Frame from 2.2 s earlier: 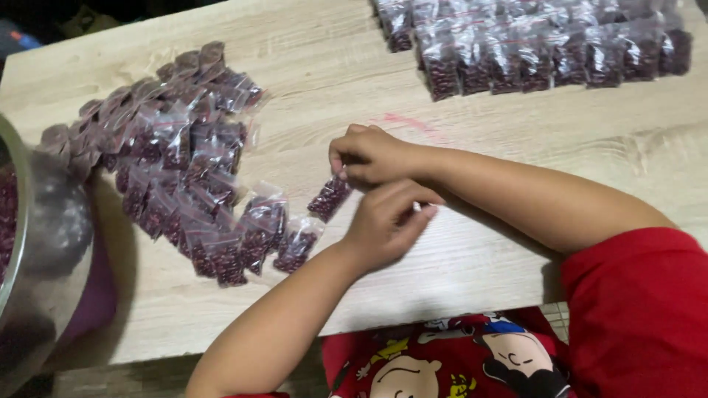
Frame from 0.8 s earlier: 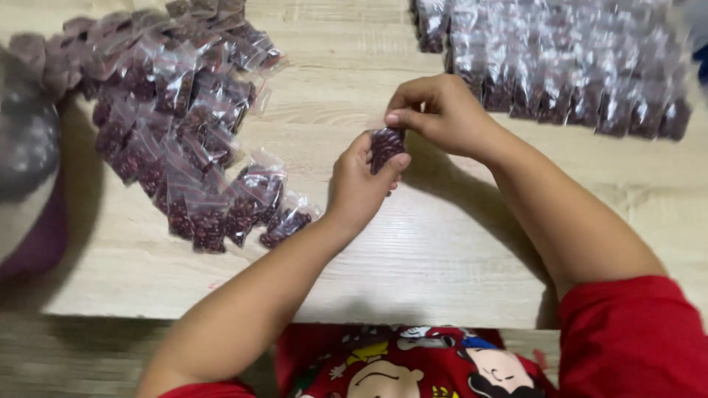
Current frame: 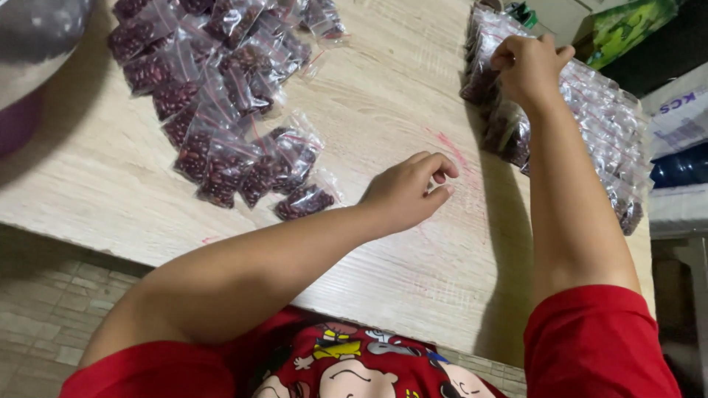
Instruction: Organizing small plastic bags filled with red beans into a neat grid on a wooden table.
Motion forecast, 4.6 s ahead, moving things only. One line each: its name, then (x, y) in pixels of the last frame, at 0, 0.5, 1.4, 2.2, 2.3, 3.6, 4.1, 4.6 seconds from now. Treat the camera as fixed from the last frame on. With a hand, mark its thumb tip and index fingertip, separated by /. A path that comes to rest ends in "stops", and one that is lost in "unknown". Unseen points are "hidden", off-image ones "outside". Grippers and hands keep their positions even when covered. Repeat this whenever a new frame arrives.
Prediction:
small bag of red beans: (323, 20) (323, 20) (299, 74) (432, 139) (446, 126) (477, 105) (477, 105) hidden
small bag of red beans: (293, 153) (293, 153) (293, 153) (293, 153) (293, 153) (293, 153) (293, 153) (398, 141)
left hand: (449, 190)/(452, 180) (458, 213)/(462, 213) (458, 237)/(460, 233) (447, 151)/(439, 142) (444, 154)/(435, 132) (454, 197)/(460, 185) (475, 280)/(467, 268) (473, 205)/(463, 216)
right hand: (513, 62)/(498, 69) (491, 45)/(483, 29) (317, 48)/(318, 52) (450, 116)/(450, 118) (467, 96)/(468, 100) (512, 69)/(508, 56) (332, 137)/(332, 138) (440, 118)/(439, 120)

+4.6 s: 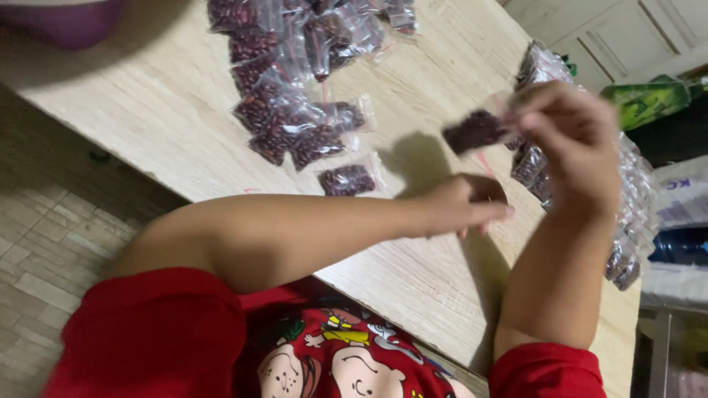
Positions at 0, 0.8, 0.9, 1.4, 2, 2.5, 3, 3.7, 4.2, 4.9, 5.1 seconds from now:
small bag of red beans: (478, 130) (527, 136) (548, 126) (512, 137) stops
small bag of red beans: (348, 179) (348, 179) (348, 179) (348, 179) (348, 179) (348, 179) (348, 179) (484, 167) (501, 138) (533, 29) (532, 34)
left hand: (512, 215)/(495, 225) (504, 167)/(501, 170) (499, 172)/(499, 177) (499, 179)/(492, 192) (497, 178)/(489, 192) (496, 184)/(488, 192) (491, 282)/(483, 276) (504, 218)/(506, 148) (518, 133)/(510, 129) (519, 38)/(514, 46) (508, 47)/(513, 49)
right hand: (515, 122)/(511, 123) (555, 113)/(553, 118) (573, 103)/(577, 110) (532, 125)/(525, 119) (533, 119)/(519, 117) (529, 114)/(526, 107) (391, 147)/(390, 139) (475, 176)/(481, 177) (506, 171)/(514, 157) (481, 165)/(477, 158) (480, 165)/(476, 159)

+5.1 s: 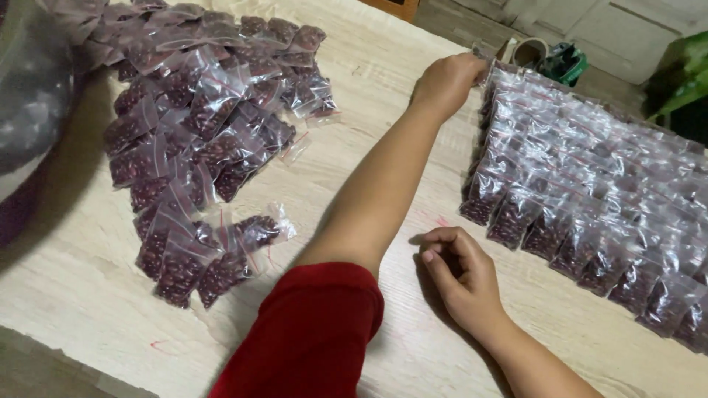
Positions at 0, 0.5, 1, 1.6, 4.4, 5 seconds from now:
small bag of red beans: (281, 32) (281, 32) (281, 32) (305, 28) hidden (480, 99)
left hand: (464, 85)/(469, 88) (464, 83)/(473, 82) (356, 16)/(375, 9) outside unknown

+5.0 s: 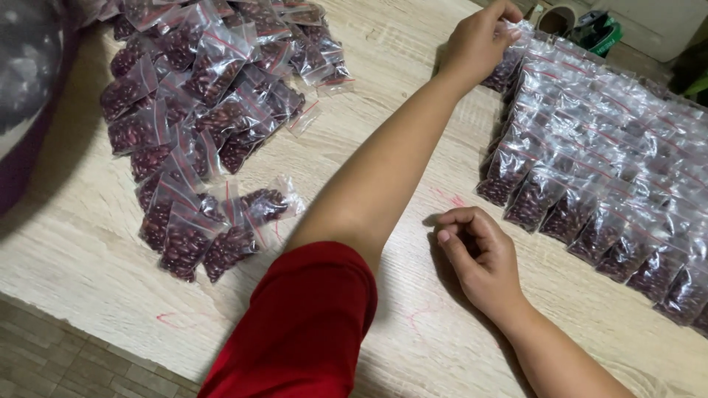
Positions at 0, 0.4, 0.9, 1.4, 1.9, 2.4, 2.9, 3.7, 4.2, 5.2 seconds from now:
small bag of red beans: hidden hidden hidden hidden (421, 18) (495, 79) (505, 82) (496, 81) (496, 81) hidden
small bag of red beans: (308, 14) (308, 14) (308, 14) (308, 14) (308, 14) (308, 14) (308, 14) (396, 33) (438, 42) (494, 108)
left hand: (518, 34)/(517, 23) (504, 95)/(506, 46) (512, 87)/(511, 41) (332, 46)/outside outside (492, 43)/(510, 56) (504, 94)/(496, 74) (299, 11)/outside (422, 2)/outside (504, 103)/(498, 83)

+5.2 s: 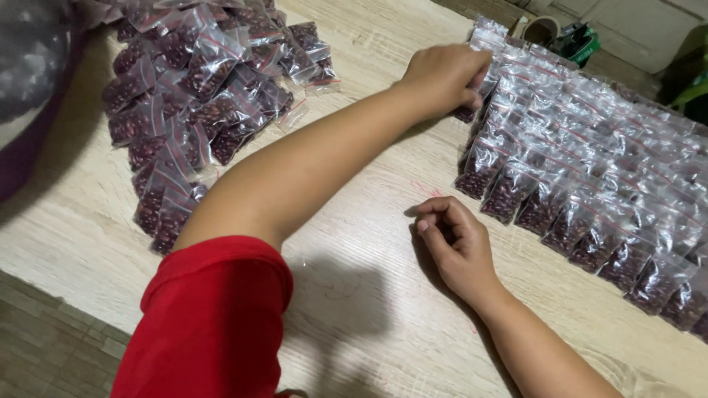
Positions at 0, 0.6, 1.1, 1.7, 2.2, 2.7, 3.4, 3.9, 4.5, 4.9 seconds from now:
small bag of red beans: hidden hidden hidden (385, 30) (464, 116) (470, 111) (463, 112) (463, 112) hidden hidden
small bag of red beans: hidden hidden hidden hidden hidden hidden hidden (340, 50) (455, 129) (456, 124)
left hand: (485, 104)/(478, 85) (477, 104)/(472, 89) (233, 22)/outside (393, 21)/(403, 18) (482, 86)/(477, 93) (468, 120)/(463, 94) (286, 73)/(302, 53) (345, 28)/(331, 16) (467, 96)/(464, 97) (455, 146)/(455, 104)

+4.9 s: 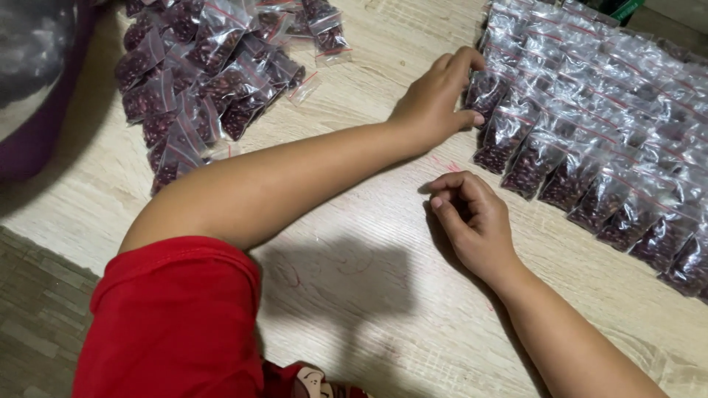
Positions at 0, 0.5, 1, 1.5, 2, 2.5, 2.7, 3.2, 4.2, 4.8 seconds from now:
small bag of red beans: hidden hidden hidden (410, 36) (470, 116) (474, 119) (472, 119) (472, 119) hidden hidden
small bag of red beans: (327, 33) (327, 33) (327, 33) (327, 33) (327, 33) (327, 33) (333, 34) (347, 35) (478, 123) (489, 128)
left hand: (480, 121)/(482, 75) (390, 40)/(392, 7) (318, 32)/(312, 2) (397, 7)/outside (472, 82)/(475, 79) (468, 124)/(471, 60) (363, 54)/(376, 39) (336, 43)/(327, 27) (449, 155)/(461, 102) (457, 159)/(470, 122)

